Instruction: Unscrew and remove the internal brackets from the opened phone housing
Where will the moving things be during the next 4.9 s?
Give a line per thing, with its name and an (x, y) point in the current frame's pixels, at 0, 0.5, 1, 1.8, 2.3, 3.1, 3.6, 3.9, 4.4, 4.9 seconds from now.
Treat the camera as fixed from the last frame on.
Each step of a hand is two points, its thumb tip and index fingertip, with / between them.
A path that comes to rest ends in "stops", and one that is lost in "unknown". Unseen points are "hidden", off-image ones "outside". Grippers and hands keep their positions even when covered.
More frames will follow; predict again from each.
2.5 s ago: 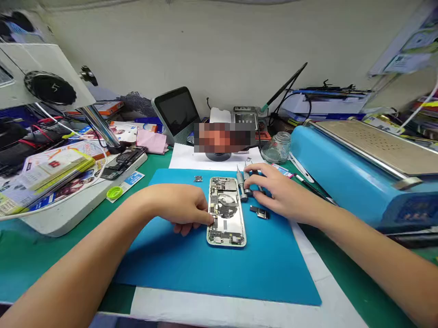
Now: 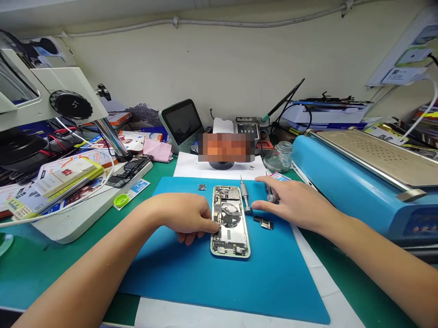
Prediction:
grey precision screwdriver: (270, 193) (261, 196) (262, 197) (259, 200) (259, 202) (283, 199) (247, 212) (259, 213) (234, 210) (238, 221)
grey precision screwdriver with cross-marked cap: hidden (256, 182) (255, 181) (247, 184) (244, 181) stops
left hand: (219, 229)/(197, 237) (220, 230)/(198, 238) (219, 230)/(197, 237) (219, 229)/(197, 237) (219, 229)/(197, 237) (221, 230)/(197, 236) (216, 245)/(196, 238) (219, 248)/(197, 238) (215, 250)/(195, 237) (213, 249)/(197, 237)
right hand: (249, 203)/(255, 182) (244, 206)/(255, 199) (246, 199)/(256, 199) (247, 200)/(248, 200) (247, 198)/(247, 201) (258, 200)/(263, 191) (256, 197)/(234, 198) (230, 206)/(230, 197) (233, 223)/(227, 176) (231, 232)/(233, 204)

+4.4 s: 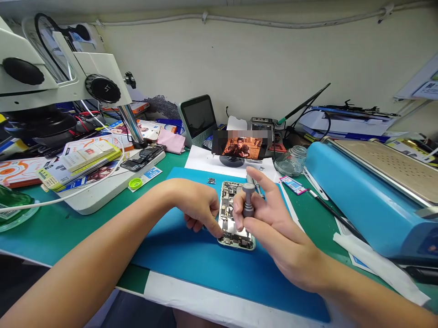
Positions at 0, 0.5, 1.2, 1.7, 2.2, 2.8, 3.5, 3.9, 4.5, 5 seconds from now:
grey precision screwdriver: (248, 203) (253, 213) (240, 213) (236, 214) (223, 221) (229, 219) (230, 221) (229, 221) (234, 215) (237, 213)
right hand: (245, 216)/(244, 170) (243, 224)/(251, 195) (227, 224)/(237, 205) (226, 224)/(233, 205) (220, 230)/(217, 213) (228, 226)/(225, 209) (235, 226)/(231, 201) (236, 230)/(229, 204) (230, 225)/(231, 201) (231, 221)/(234, 198)

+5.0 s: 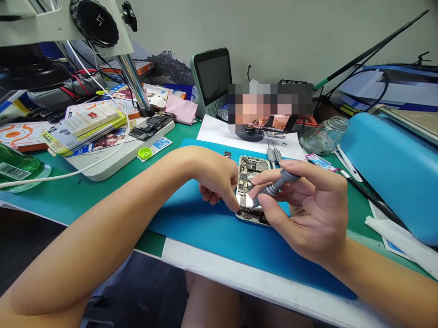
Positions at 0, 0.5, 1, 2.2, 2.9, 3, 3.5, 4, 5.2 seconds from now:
grey precision screwdriver: (272, 189) (274, 186) (273, 188) (281, 191) (290, 184) (289, 184) (289, 182) (300, 161) (310, 155)
left hand: (241, 215)/(221, 202) (240, 214)/(222, 201) (240, 214)/(223, 202) (253, 202)/(223, 201) (253, 204)/(224, 201) (253, 203)/(223, 201) (255, 204)/(224, 201) (246, 192)/(228, 193) (266, 179)/(258, 187)
right hand: (259, 197)/(276, 168) (259, 199)/(280, 166) (259, 200)/(281, 167) (266, 203)/(296, 170) (274, 194)/(315, 157) (273, 193)/(314, 157) (272, 192)/(309, 157) (297, 160)/(329, 131) (306, 151)/(332, 129)

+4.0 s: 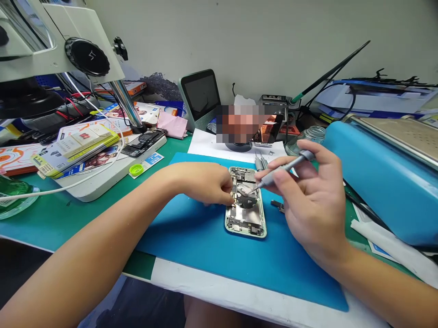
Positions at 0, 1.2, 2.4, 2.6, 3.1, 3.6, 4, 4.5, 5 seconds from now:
grey precision screwdriver: (277, 172) (288, 165) stops
left hand: (234, 203)/(217, 205) (253, 188)/(246, 197) (252, 190)/(251, 196) (252, 189)/(251, 195) (251, 189)/(250, 195) (251, 189)/(247, 198) (250, 188)/(245, 197) (250, 189)/(246, 197) (253, 189)/(249, 197)
right hand: (275, 172)/(297, 145) (284, 161)/(305, 140) stops

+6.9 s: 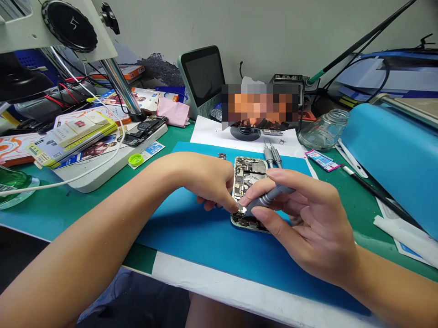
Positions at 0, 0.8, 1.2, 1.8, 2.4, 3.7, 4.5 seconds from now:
grey precision screwdriver: (264, 199) (258, 207) (254, 209) stops
right hand: (257, 211)/(267, 174) (252, 218)/(260, 185) (253, 222)/(255, 190) (256, 217)/(250, 193) (252, 213)/(248, 184) (265, 218)/(247, 193) (267, 217)/(248, 189)

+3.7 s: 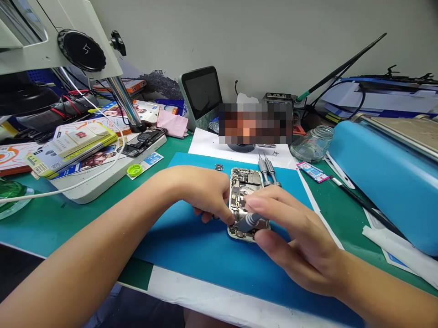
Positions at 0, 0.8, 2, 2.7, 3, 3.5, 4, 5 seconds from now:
grey precision screwdriver: (250, 220) (248, 220) (300, 159) (283, 172) stops
grey precision screwdriver with cross-marked cap: (270, 169) (270, 169) (270, 169) (270, 169) (270, 169) (270, 169) (274, 166) (277, 191)
left hand: (232, 226)/(213, 221) (231, 224)/(212, 220) (239, 223)/(216, 221) (241, 225)/(216, 222) (242, 225)/(215, 222) (245, 230)/(216, 221) (246, 218)/(216, 216) (268, 184)/(256, 190)
right hand: (259, 229)/(240, 207) (260, 229)/(241, 203) (285, 168)/(284, 154) (290, 164)/(272, 170) (284, 168)/(275, 173) (273, 187)/(276, 186) (279, 172)/(283, 174) (276, 201)/(283, 189)

